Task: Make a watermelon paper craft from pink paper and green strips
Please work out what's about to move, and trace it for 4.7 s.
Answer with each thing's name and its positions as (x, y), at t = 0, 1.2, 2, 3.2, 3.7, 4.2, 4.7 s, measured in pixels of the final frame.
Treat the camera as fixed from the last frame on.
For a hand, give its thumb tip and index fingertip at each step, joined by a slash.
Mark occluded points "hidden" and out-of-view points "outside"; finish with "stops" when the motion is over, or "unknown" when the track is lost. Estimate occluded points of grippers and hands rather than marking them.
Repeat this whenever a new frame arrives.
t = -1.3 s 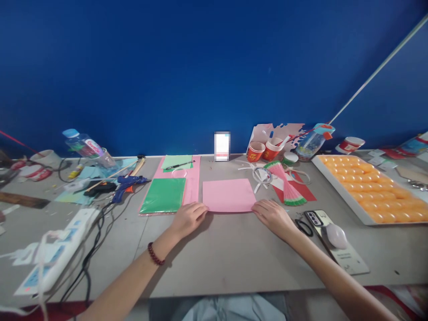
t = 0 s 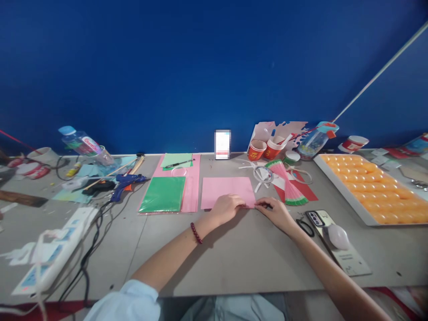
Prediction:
left hand: (245, 205)/(246, 210) (246, 214)/(252, 209) (245, 213)/(253, 210) (247, 214)/(253, 209) (247, 213)/(254, 209) (250, 209)/(252, 209) (246, 205)/(247, 207)
right hand: (257, 205)/(255, 206) (259, 202)/(258, 203) (264, 209)/(253, 207) (267, 212)/(255, 207) (268, 217)/(255, 210) (264, 218)/(254, 211) (261, 216)/(253, 209)

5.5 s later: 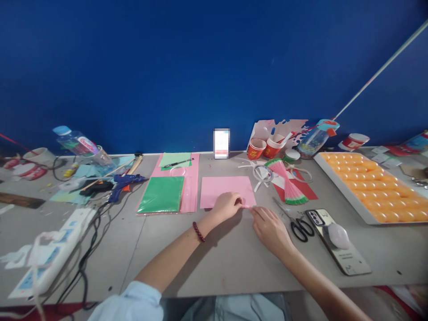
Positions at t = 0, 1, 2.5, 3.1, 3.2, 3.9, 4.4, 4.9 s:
left hand: (244, 204)/(244, 207) (240, 205)/(242, 205) (234, 207)/(236, 208) (234, 208)/(234, 201) (234, 209)/(232, 199) (236, 209)/(230, 197) (231, 211)/(231, 196) (231, 211)/(230, 196)
right hand: (258, 219)/(248, 211) (258, 219)/(248, 211) (257, 220)/(247, 210) (257, 220)/(246, 209) (257, 220)/(245, 209) (249, 220)/(242, 210) (246, 221)/(240, 211) (246, 221)/(238, 211)

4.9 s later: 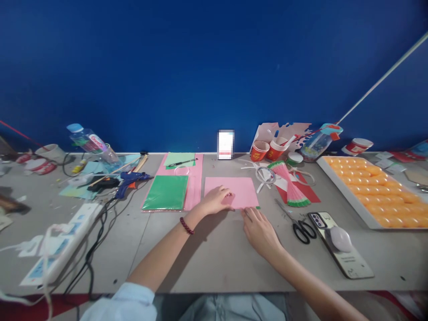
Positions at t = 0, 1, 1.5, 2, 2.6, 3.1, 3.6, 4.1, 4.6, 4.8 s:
left hand: (233, 210)/(233, 197) (227, 211)/(230, 198) (226, 209)/(231, 197) (220, 210)/(223, 206) (223, 218)/(220, 216) (220, 211)/(221, 213) (217, 211)/(219, 212) (230, 236)/(235, 224) (231, 238)/(230, 220) (232, 238)/(230, 220)
right hand: (248, 221)/(240, 211) (246, 221)/(237, 210) (246, 221)/(236, 210) (250, 216)/(245, 210) (228, 214)/(227, 213) (227, 210)/(227, 212) stops

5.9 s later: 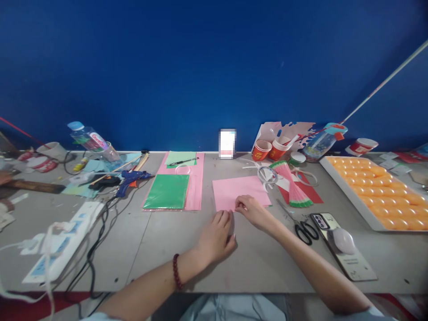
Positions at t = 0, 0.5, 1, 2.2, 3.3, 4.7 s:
left hand: (233, 236)/(235, 216) (235, 236)/(236, 215) (235, 238)/(237, 222) (236, 237)/(238, 214) (237, 237)/(238, 212) (247, 236)/(246, 214)
right hand: (238, 208)/(237, 210) (240, 207)/(238, 210) (239, 208)/(238, 209) (245, 207)/(248, 208) (257, 203)/(261, 206) (252, 206)/(252, 208)

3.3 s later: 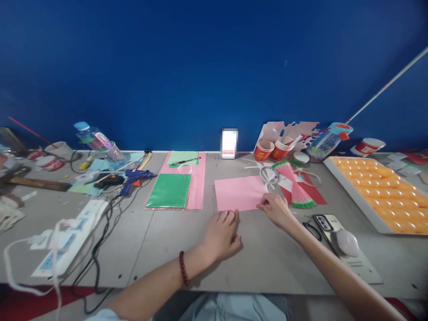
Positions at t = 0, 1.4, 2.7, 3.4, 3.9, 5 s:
pink paper sheet with green strips: (242, 193) (237, 195) (236, 195) (236, 194) (232, 198) (237, 200)
left hand: (238, 237)/(240, 212) (249, 236)/(248, 214) (251, 236)/(253, 213) (213, 220)/(218, 219) (224, 227)/(231, 216) (216, 223)/(221, 220)
right hand: (259, 203)/(263, 206) (254, 206)/(254, 208) (261, 207)/(265, 208) (261, 207)/(263, 209) (254, 224)/(243, 217) (253, 231)/(248, 219)

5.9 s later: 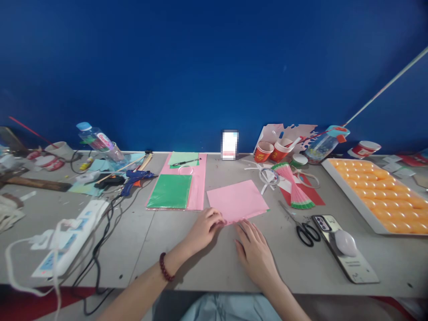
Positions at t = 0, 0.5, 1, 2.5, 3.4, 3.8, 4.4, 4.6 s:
pink paper sheet with green strips: (237, 201) (237, 201) (237, 201) (240, 202) (244, 212) (246, 215) (252, 223) (249, 230)
left hand: (222, 223)/(227, 225) (222, 224)/(229, 225) (220, 223)/(222, 226) (220, 224)/(225, 225) (219, 249)/(226, 239) (218, 244)/(222, 236) (226, 230)/(226, 222) (226, 213)/(226, 220)
right hand: (240, 239)/(234, 225) (239, 237)/(232, 225) (238, 238)/(231, 224) (235, 241)/(226, 226) (238, 242)/(230, 235) (239, 234)/(233, 232) (235, 225)/(233, 227) (230, 221)/(229, 224)

